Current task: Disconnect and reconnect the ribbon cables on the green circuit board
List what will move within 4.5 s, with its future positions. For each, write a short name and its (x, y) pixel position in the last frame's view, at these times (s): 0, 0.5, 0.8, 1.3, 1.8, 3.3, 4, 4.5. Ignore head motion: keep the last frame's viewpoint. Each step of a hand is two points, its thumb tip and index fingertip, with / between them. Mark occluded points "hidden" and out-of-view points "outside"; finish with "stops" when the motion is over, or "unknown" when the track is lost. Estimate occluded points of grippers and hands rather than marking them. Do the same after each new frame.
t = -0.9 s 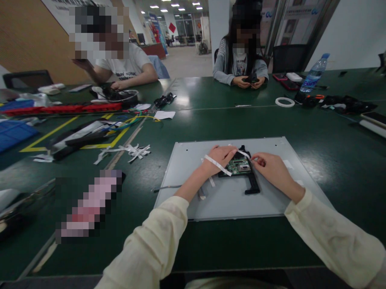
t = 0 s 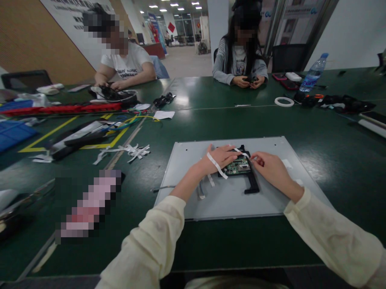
white tape strip: (217, 165) (219, 169) (223, 175) (250, 172) (259, 176) (254, 181) stops
left hand: (237, 157)/(242, 154) (233, 144)/(229, 128) (236, 150)/(231, 131) (233, 148)/(232, 139) (253, 175)/(255, 174) (248, 180)/(248, 173) (247, 182)/(247, 172) (241, 184)/(241, 183)
right hand: (254, 162)/(251, 162) (253, 162)/(246, 162) (240, 184)/(236, 182) (264, 173)/(265, 176) (264, 177)/(266, 180) (260, 176)/(266, 179) (262, 176)/(267, 179) (272, 175)/(277, 179)

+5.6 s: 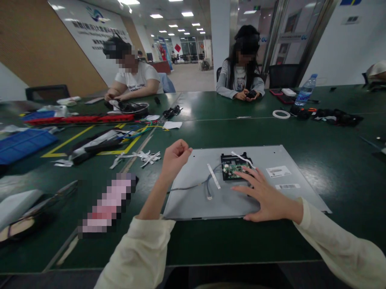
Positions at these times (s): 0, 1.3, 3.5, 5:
grey metal display panel: (239, 182) (317, 157) (323, 154) (323, 154)
green circuit board in black bracket with cables: (236, 170) (312, 144) hidden (260, 149)
wavy white tape strip: (243, 158) hidden hidden (269, 138)
left hand: (192, 151)/(185, 154) (207, 161)/(201, 165) (217, 172)/(214, 177) (210, 159)/(209, 163)
right hand: (247, 220)/(233, 190) (287, 150)/(301, 146) unknown

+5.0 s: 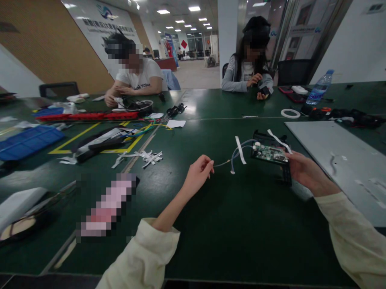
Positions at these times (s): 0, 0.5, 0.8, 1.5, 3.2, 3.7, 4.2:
green circuit board in black bracket with cables: (270, 154) (246, 173) (245, 175) (239, 186) (236, 186) (235, 186) hidden
white tape strip: (332, 161) (332, 161) (332, 161) (332, 161) hidden (240, 145) (186, 190)
wavy white tape strip: (279, 140) (253, 156) (251, 158) (246, 166) (241, 168) (241, 168) hidden
left hand: (213, 162)/(213, 166) (222, 170)/(225, 170) (220, 171)/(223, 170) (218, 167)/(221, 167) (220, 173)/(219, 172) (220, 173)/(220, 172) unknown
right hand: (284, 156)/(279, 150) (259, 174)/(252, 165) (258, 173)/(252, 164) (252, 183)/(244, 168) unknown

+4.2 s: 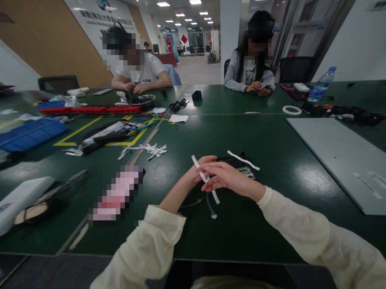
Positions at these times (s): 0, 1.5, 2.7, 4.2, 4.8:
grey metal display panel: (345, 157) (342, 156) (301, 161) (257, 180) (253, 180)
green circuit board in black bracket with cables: hidden (239, 174) (237, 172) (241, 173) (249, 169)
white tape strip: (200, 169) (199, 167) (196, 164) (205, 163) (217, 159)
wavy white tape strip: hidden (244, 159) (243, 155) (248, 157) (254, 157)
right hand: (204, 169)/(196, 171) (301, 150)/(309, 147) (270, 175)/(267, 160) (278, 211)/(268, 207) (269, 202)/(260, 196)

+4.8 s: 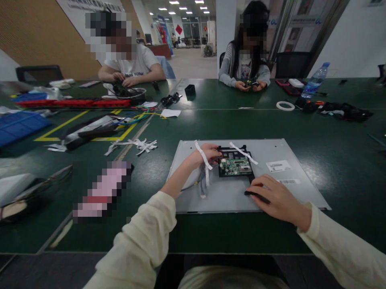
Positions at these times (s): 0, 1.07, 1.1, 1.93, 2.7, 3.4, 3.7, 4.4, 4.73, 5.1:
white tape strip: (203, 156) (204, 171) (204, 170) (217, 188) (257, 176) (255, 180) stops
left hand: (223, 155)/(224, 153) (229, 171)/(233, 155) (229, 168)/(232, 154) (233, 176)/(240, 171) (248, 176)/(245, 184) (247, 180)/(243, 182) (247, 180)/(243, 182) (248, 182)/(243, 182) (244, 182)/(238, 180) (239, 181)/(237, 182)
right hand: (256, 197)/(247, 192) (254, 195)/(248, 190) (254, 195)/(248, 190) (219, 177)/(213, 176) (267, 173)/(267, 173) (264, 177)/(262, 173) (261, 177)/(261, 174) (261, 180)/(259, 176) (263, 180)/(263, 176) (272, 178)/(268, 172)

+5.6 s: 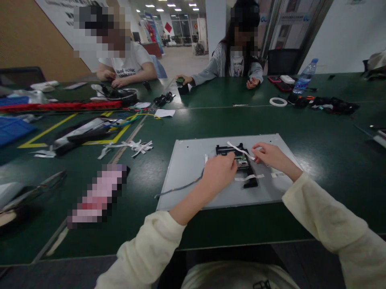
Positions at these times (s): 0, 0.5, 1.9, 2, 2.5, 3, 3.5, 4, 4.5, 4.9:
left hand: (234, 161)/(231, 162) (229, 152)/(236, 141) (232, 152)/(237, 148) (232, 152)/(237, 148) (232, 152)/(237, 149) (227, 147)/(234, 138) (204, 152)/(207, 147) (200, 146)/(203, 146) (184, 143)/(187, 137) (208, 155)/(209, 154)
right hand: (252, 152)/(251, 152) (251, 150)/(252, 148) (250, 155)/(249, 151) (250, 155)/(248, 151) (251, 157)/(251, 152) (255, 156)/(251, 152) (250, 156)/(245, 155) (249, 159)/(244, 158) (247, 160)/(243, 159) (242, 164)/(236, 159)

